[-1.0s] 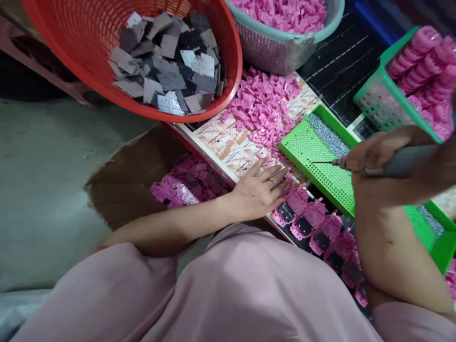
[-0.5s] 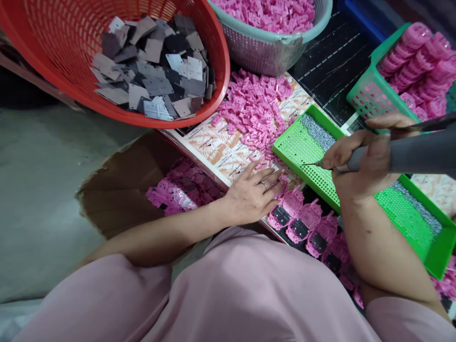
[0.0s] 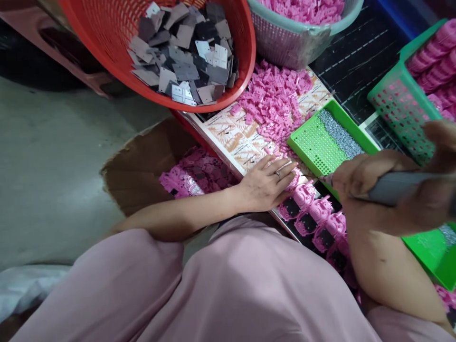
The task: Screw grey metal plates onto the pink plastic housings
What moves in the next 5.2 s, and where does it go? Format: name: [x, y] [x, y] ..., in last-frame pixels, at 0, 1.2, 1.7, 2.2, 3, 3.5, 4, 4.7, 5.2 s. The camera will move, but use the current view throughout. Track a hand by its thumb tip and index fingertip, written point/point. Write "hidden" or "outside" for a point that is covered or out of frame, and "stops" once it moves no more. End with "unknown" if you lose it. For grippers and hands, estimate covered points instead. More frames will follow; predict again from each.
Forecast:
left hand: [292, 192]/[295, 175] [342, 264]/[357, 246] [350, 292]/[370, 284] [346, 277]/[364, 269] [334, 247]/[342, 227] [333, 245]/[342, 224] [333, 247]/[342, 224] [337, 250]/[343, 224] [332, 245]/[341, 223]

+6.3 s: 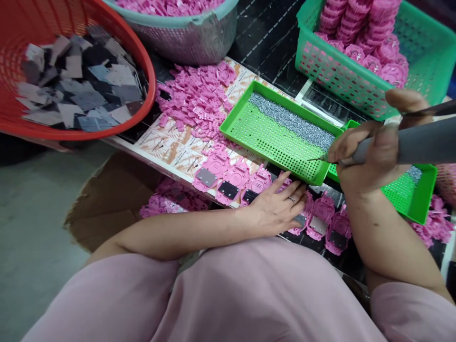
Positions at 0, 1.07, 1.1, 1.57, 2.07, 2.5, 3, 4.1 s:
grey electric screwdriver: [403, 146] outside outside outside [435, 185] [418, 143] outside [455, 144]
left hand: [304, 226]/[304, 197] [321, 239]/[330, 210] [322, 239]/[331, 209] [321, 236]/[330, 206] stops

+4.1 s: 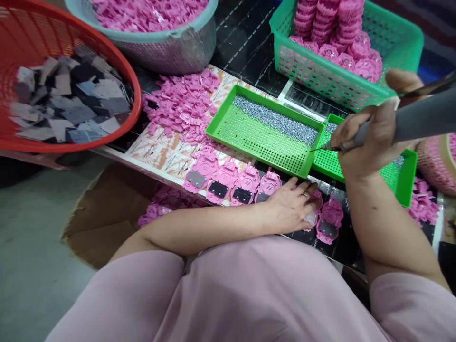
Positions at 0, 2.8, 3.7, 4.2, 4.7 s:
grey electric screwdriver: [403, 124] [439, 148] [427, 149] outside outside
left hand: [312, 227]/[318, 200] [333, 242]/[338, 212] [307, 158]/[306, 152] [306, 162]/[298, 161] [299, 153]/[301, 156]
right hand: [387, 99]/[384, 81] [431, 110]/[432, 97] unknown

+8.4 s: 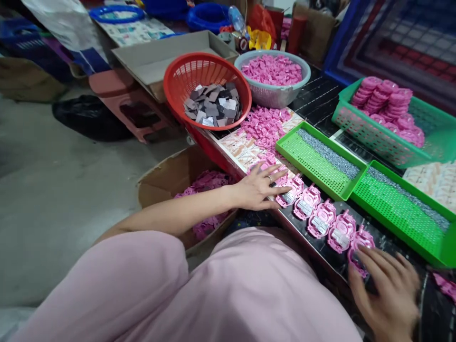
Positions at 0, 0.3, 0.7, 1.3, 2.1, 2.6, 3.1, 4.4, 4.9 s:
row of pink housings with grey plates: [308, 205] [304, 203] [272, 196] hidden hidden hidden hidden hidden hidden
stack of pink plastic housings: hidden hidden hidden hidden [390, 101] [389, 102] [389, 101] [397, 99] [400, 103]
left hand: [278, 206]/[289, 188] [267, 204]/[280, 196] [229, 193]/[245, 191] [200, 191]/[208, 186] [251, 162]/[262, 159] stops
right hand: [349, 268]/[358, 247] [323, 246]/[325, 225] [293, 224]/[290, 210] [263, 167]/[261, 165] [394, 101]/[405, 94] [379, 105]/[392, 96] [383, 102]/[395, 96] [388, 105]/[400, 92] [394, 106]/[406, 99]

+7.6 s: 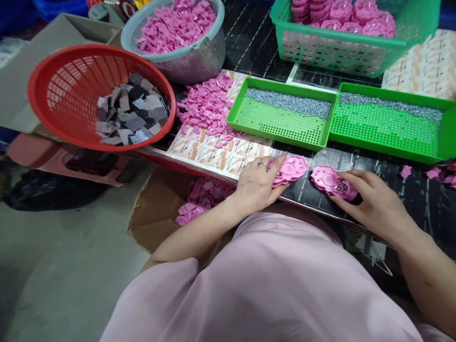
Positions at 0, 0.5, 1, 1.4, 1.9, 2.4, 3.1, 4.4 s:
stack of pink plastic housings: [289, 170] [258, 159] [269, 160] [259, 155] [268, 163] [269, 156] [259, 161] [263, 162]
pink plastic housing: [333, 181] [332, 175] [372, 178] [369, 179] [369, 179] [369, 179] [369, 179] [375, 174]
pink plastic housing: hidden [285, 175] [285, 175] [285, 175] [285, 185] [309, 183] [312, 179] [312, 179]
pink plastic housing: hidden hidden hidden hidden hidden [276, 174] [277, 174] [288, 173]
left hand: [286, 183]/[283, 154] [261, 170]/[251, 146] [271, 173]/[261, 148] [259, 167]/[250, 145] [270, 175]/[261, 150] [271, 171]/[260, 144] [263, 169]/[251, 146] [273, 192]/[279, 163]
right hand: [334, 194]/[332, 172] [325, 190]/[336, 170] [363, 188]/[382, 176] [318, 188]/[313, 171] [292, 188]/[290, 174] [310, 191]/[325, 185] [270, 193]/[267, 182] [350, 199]/[348, 170]

